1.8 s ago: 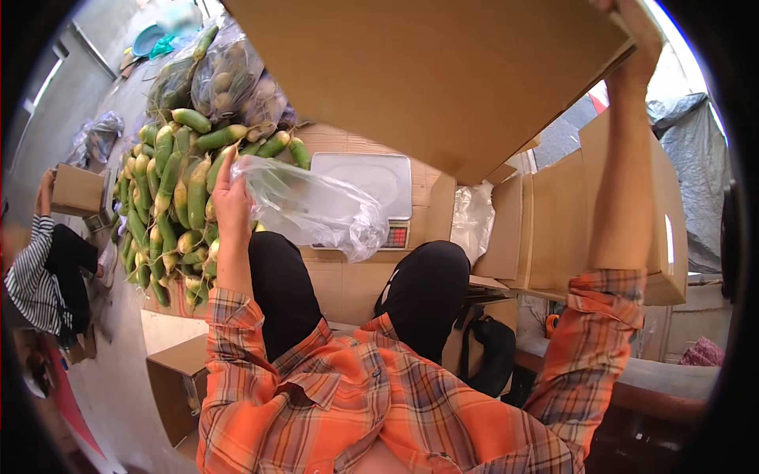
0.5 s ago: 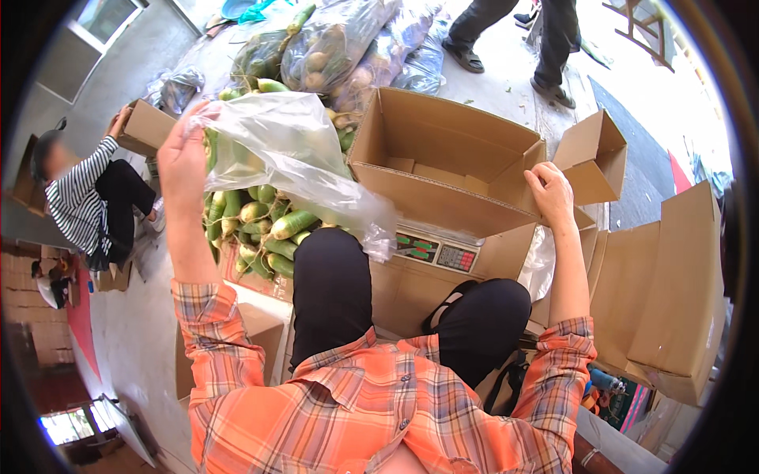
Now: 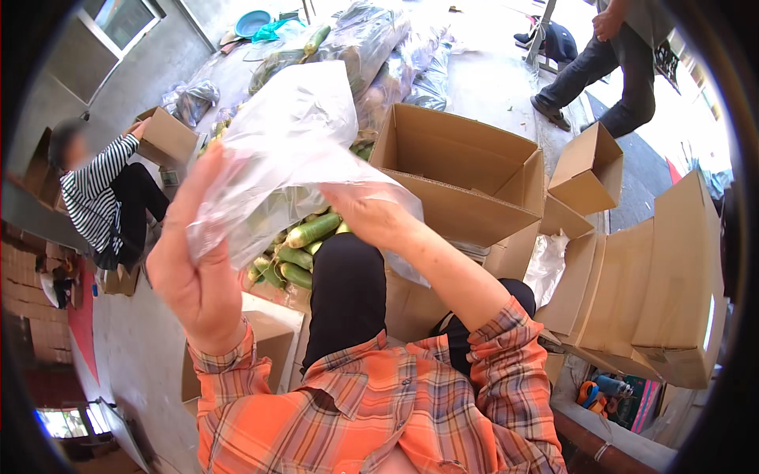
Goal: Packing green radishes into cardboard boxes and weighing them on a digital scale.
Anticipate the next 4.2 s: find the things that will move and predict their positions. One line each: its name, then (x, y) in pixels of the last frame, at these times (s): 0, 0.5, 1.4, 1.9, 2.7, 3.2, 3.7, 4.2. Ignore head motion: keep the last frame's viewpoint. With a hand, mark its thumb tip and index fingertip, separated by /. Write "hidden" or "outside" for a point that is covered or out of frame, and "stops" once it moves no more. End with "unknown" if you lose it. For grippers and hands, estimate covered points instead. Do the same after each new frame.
clear plastic bag: (291, 154) (437, 157) (459, 162) (490, 182) (479, 188) (474, 199) (473, 187) (470, 186)
left hand: (212, 212)/(208, 159) (311, 173)/(310, 149) (366, 124)/(366, 100) (468, 120)/(491, 116) (455, 211)/(471, 205) (427, 217)/(445, 211) (418, 142)/(429, 127) (290, 266)/(294, 270)
right hand: (332, 207)/(321, 176) (508, 147)/(502, 125) (523, 201)/(531, 169) (552, 183)/(550, 180) (565, 179)/(553, 177) (536, 183)/(536, 171) (548, 180)/(546, 172) (553, 182)/(553, 176)

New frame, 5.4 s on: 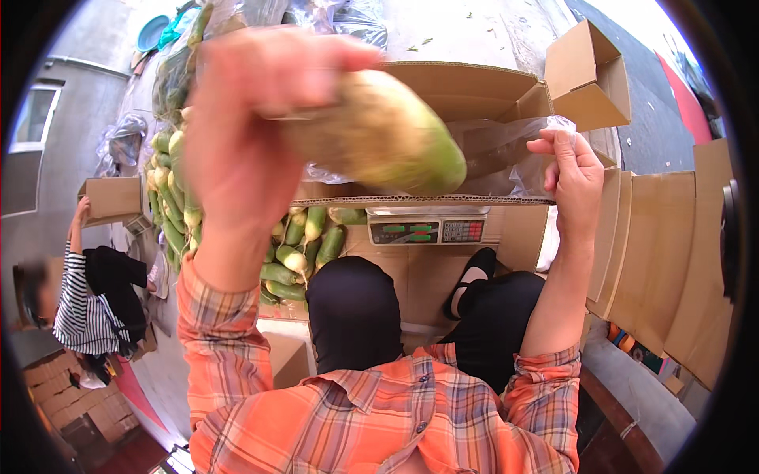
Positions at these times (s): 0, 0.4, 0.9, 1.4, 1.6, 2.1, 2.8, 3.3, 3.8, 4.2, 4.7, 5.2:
clear plastic bag: (492, 156) (464, 155) (457, 165) (437, 173) (438, 168) (446, 164) (454, 166) (430, 166) (481, 171) (479, 157) (460, 163) (464, 163)
green radish: (374, 133) (427, 166) (421, 178) (416, 187) (416, 187) (416, 187) (416, 187) (416, 187) (416, 187) (416, 187) (416, 187) hidden
green radish: (196, 193) (196, 193) (196, 193) (196, 193) (196, 193) (196, 193) (206, 195) (181, 199) (472, 117) (427, 178) (415, 166) (385, 177)
left hand: (217, 60)/(253, 115) (470, 156)/(452, 164) (453, 193)/(446, 184) (189, 183)/(197, 177) (238, 245)/(241, 243) (239, 205)/(239, 202) (188, 236)/(196, 228) (105, 234)/(119, 227) (485, 81)/(472, 99) (459, 167)/(447, 165) (389, 200)/(386, 186) (325, 181)/(335, 146)
right hand: (563, 133)/(545, 134) (572, 139)/(551, 148) (573, 139)/(552, 130) (568, 136)/(553, 126) (572, 135)/(558, 125) (575, 136)/(564, 127) (592, 141)/(576, 144) (582, 137)/(562, 125) (568, 142)/(547, 125) (563, 143)/(548, 122) (564, 139)/(542, 122) (588, 135)/(572, 109)

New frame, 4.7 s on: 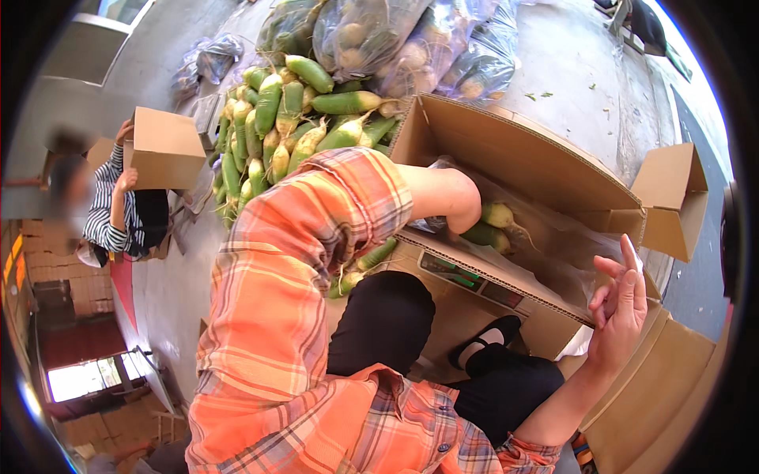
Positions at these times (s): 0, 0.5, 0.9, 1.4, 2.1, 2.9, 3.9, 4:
clear plastic bag: (540, 243) (541, 243) (511, 222) (522, 218) (515, 232) (509, 218) (541, 238) (541, 238)
green radish: (489, 214) (464, 220) (464, 220) (464, 220) (464, 220) (464, 220) hidden hidden
curved green and yellow radish: (295, 164) (295, 164) (295, 164) (295, 164) (265, 181) (214, 212) (488, 218) (487, 220)
left hand: (453, 238)/(454, 221) (406, 200)/(430, 169) (332, 203)/(328, 190) (294, 228)/(299, 225) (323, 122)/(316, 125) (145, 232)/(155, 228) (520, 214)/(511, 209) (522, 216)/(514, 210)
right hand: (636, 270)/(625, 241) (656, 277)/(655, 243) (625, 258)/(626, 232) (625, 256)/(630, 232) (621, 260)/(626, 238) (616, 253)/(622, 228) (612, 264)/(621, 230) (611, 263)/(619, 229)

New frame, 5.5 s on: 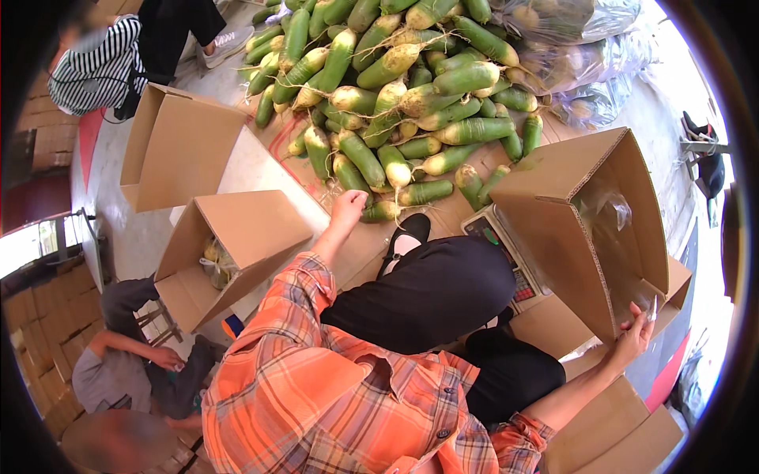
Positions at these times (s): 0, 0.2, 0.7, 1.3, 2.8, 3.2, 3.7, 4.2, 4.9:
clear plastic bag: (611, 249) (611, 246) (598, 247) (599, 255) (624, 286) (628, 283) (629, 289) (612, 269) (622, 277)
curved green and yellow radish: hidden hidden hidden hidden (592, 238) (599, 235) (610, 231) (624, 226) (609, 122)
green radish: (362, 160) (362, 160) (353, 168) (360, 184) (579, 255) (585, 257) (592, 259) (600, 261) hidden
left hand: (361, 196)/(361, 196) (338, 153)/(338, 156) (333, 137)/(331, 141) (342, 146)/(340, 150) (571, 249)/(565, 246) (573, 244)/(570, 240) (584, 246)/(581, 243) (627, 205)/(627, 201) unknown
right hand: (644, 312)/(644, 304) (643, 313)/(643, 304) (640, 311)/(643, 302) (639, 311)/(642, 301) (632, 317)/(644, 299) (634, 314)/(645, 295) (636, 314)/(646, 298) (634, 315)/(645, 299) (638, 299)/(643, 285)

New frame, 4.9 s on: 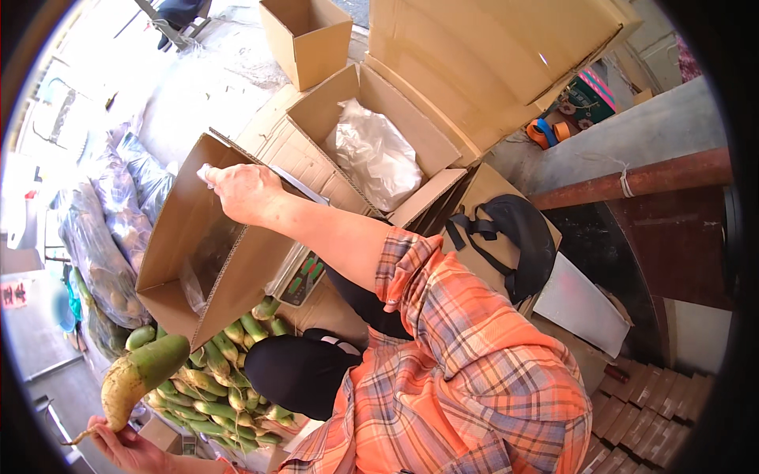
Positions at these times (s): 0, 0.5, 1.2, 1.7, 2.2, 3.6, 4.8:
clear plastic bag: (208, 249) (218, 195) stops
curved green and yellow radish: (142, 373) (120, 309) (519, 256) (647, 242) (625, 249) (623, 209) (573, 267)
right hand: (225, 184)/(217, 177) (261, 111)/(256, 108) (515, 233)/(513, 216) (666, 234)/(665, 231) (654, 244)/(651, 243) (662, 215)/(659, 213) (586, 261)/(586, 266)

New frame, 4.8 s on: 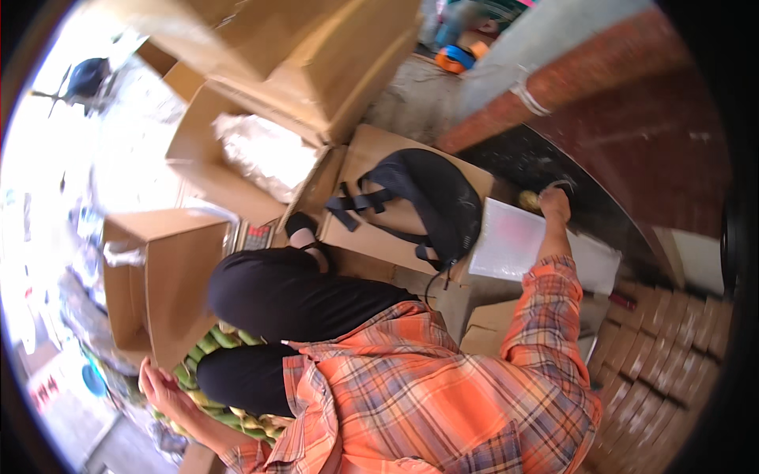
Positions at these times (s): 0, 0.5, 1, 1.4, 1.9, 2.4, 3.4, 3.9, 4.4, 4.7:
clear plastic bag: (126, 258) (126, 258) (126, 258) (154, 278) (157, 281) (160, 287) (158, 275) (161, 277) (152, 306) (147, 314)
green radish: hidden hidden hidden (230, 419) (230, 419) (230, 419) (230, 419) (230, 419) (231, 415) (215, 423)
left hand: (147, 369)/(145, 358) (162, 409)/(159, 402) (240, 405)/(242, 397) (292, 388)/(294, 383) (214, 393)/(215, 391) (192, 382)/(191, 386) (273, 415)/(275, 414) (216, 391)/(218, 392) (221, 402)/(228, 402) (202, 451)/(203, 448)
right hand: (545, 190)/(548, 196) (525, 173)/(530, 186) (236, 173)/(235, 166) (133, 235)/(129, 210) (122, 230)/(130, 230) (121, 236)/(129, 236) (119, 219)/(124, 217) (119, 221)/(125, 221) (111, 249)/(115, 236) (110, 254)/(114, 245)

